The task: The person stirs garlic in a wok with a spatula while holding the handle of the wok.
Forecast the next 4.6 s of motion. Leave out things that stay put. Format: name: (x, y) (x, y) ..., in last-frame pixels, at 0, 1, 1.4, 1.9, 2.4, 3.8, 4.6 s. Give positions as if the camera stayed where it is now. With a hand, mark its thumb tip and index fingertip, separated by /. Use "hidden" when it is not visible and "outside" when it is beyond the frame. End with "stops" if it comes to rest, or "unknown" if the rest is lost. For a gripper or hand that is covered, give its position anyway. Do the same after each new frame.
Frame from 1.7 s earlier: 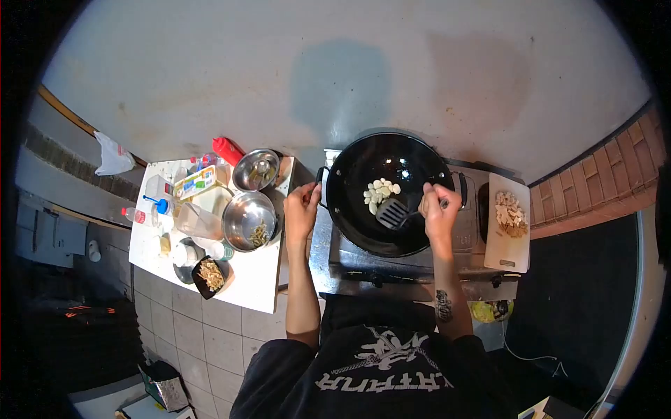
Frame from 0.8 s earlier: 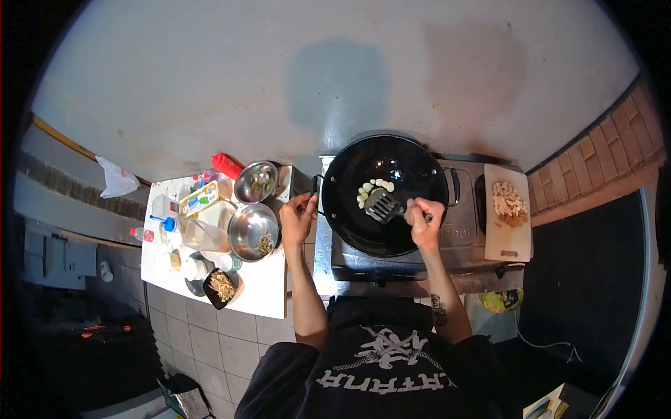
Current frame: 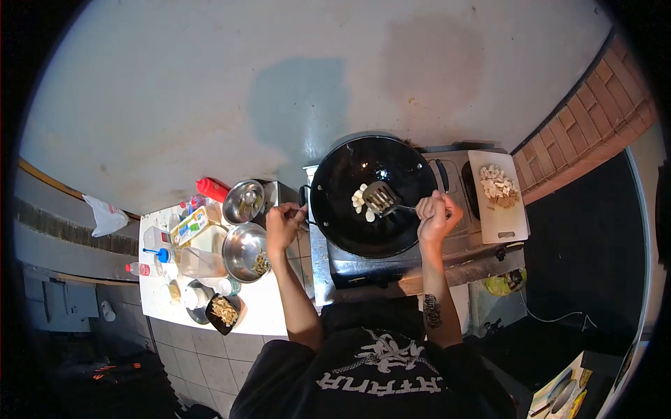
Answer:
black slotted spatula: (393, 205) (378, 217) (385, 219) (383, 216) (388, 215) stops
right hand: (434, 188)/(435, 212) (402, 200)/(409, 221) (403, 203)/(410, 223) (399, 201)/(406, 220) (412, 196)/(419, 219) stops

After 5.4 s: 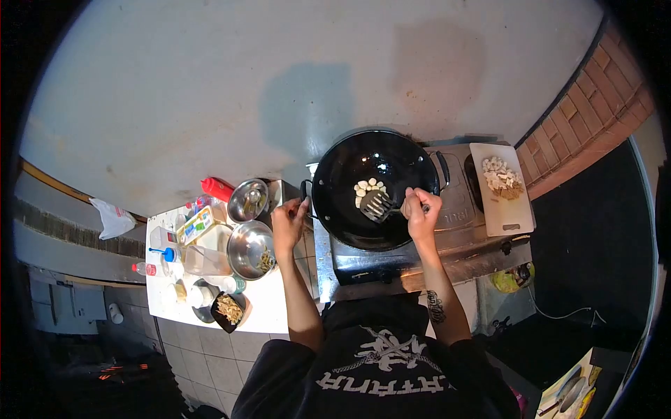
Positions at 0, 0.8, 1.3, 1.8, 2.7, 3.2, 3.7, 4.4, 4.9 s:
pile of garlic cloves: (368, 191) (371, 191) (371, 194) (371, 191) (369, 198) (365, 196) (374, 204) (375, 204) (367, 195)

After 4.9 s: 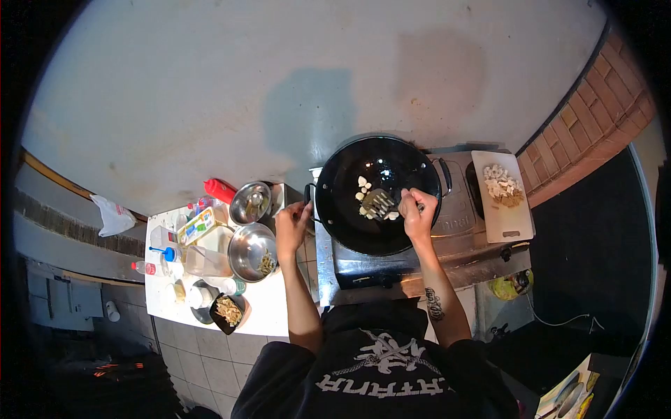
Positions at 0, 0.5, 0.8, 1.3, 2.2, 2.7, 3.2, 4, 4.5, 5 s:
right hand: (402, 190)/(408, 207) (394, 183)/(403, 197) (404, 183)/(413, 199) (398, 180)/(404, 199) (418, 187)/(426, 208) (389, 223)/(403, 232) (409, 178)/(413, 201) (414, 196)/(422, 218) (415, 193)/(422, 214) (404, 195)/(411, 213)

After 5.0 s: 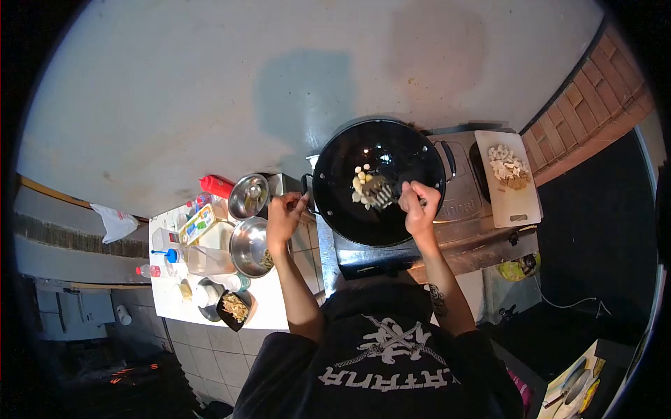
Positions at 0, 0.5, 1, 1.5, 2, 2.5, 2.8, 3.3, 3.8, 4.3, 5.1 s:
right hand: (405, 183)/(413, 201) (427, 175)/(429, 200) (407, 180)/(414, 200) (404, 178)/(414, 198) (399, 184)/(408, 202) (408, 176)/(419, 196) (410, 182)/(421, 202) (413, 169)/(418, 189) (389, 180)/(403, 195) (416, 177)/(429, 197) (436, 173)/(440, 198)

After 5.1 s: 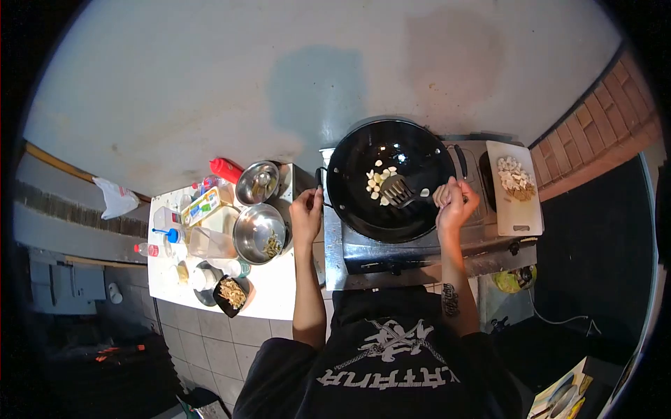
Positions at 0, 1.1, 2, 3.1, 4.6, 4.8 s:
black slotted spatula: (410, 196) (423, 191) (409, 200) (422, 196) (422, 187) (435, 183)
right hand: (451, 175)/(452, 199) (474, 170)/(473, 193) (429, 183)/(439, 201) (434, 176)/(447, 193) (444, 151)/(452, 173) (451, 152)/(462, 174)

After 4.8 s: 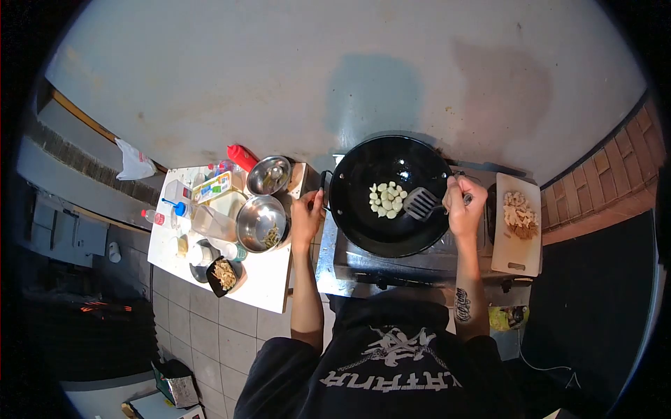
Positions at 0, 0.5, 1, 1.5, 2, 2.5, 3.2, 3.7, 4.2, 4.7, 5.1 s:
black slotted spatula: (430, 204) (405, 205) (401, 194) (426, 202) (400, 203) (404, 211) (408, 209) (401, 206) (390, 197) (384, 204) (403, 212)
pile of garlic cloves: (387, 199) (378, 197) (375, 197) (382, 198) (380, 196) (384, 198) (388, 197) (389, 193) (376, 190) stops
right hand: (451, 176)/(458, 199) (408, 175)/(422, 191) (402, 206)/(422, 211) (440, 184)/(452, 206) (431, 176)/(436, 200) (427, 185)/(431, 205) (436, 180)/(443, 203) (415, 182)/(423, 203) (411, 175)/(420, 196) (409, 178)/(415, 198) (433, 187)/(439, 211)

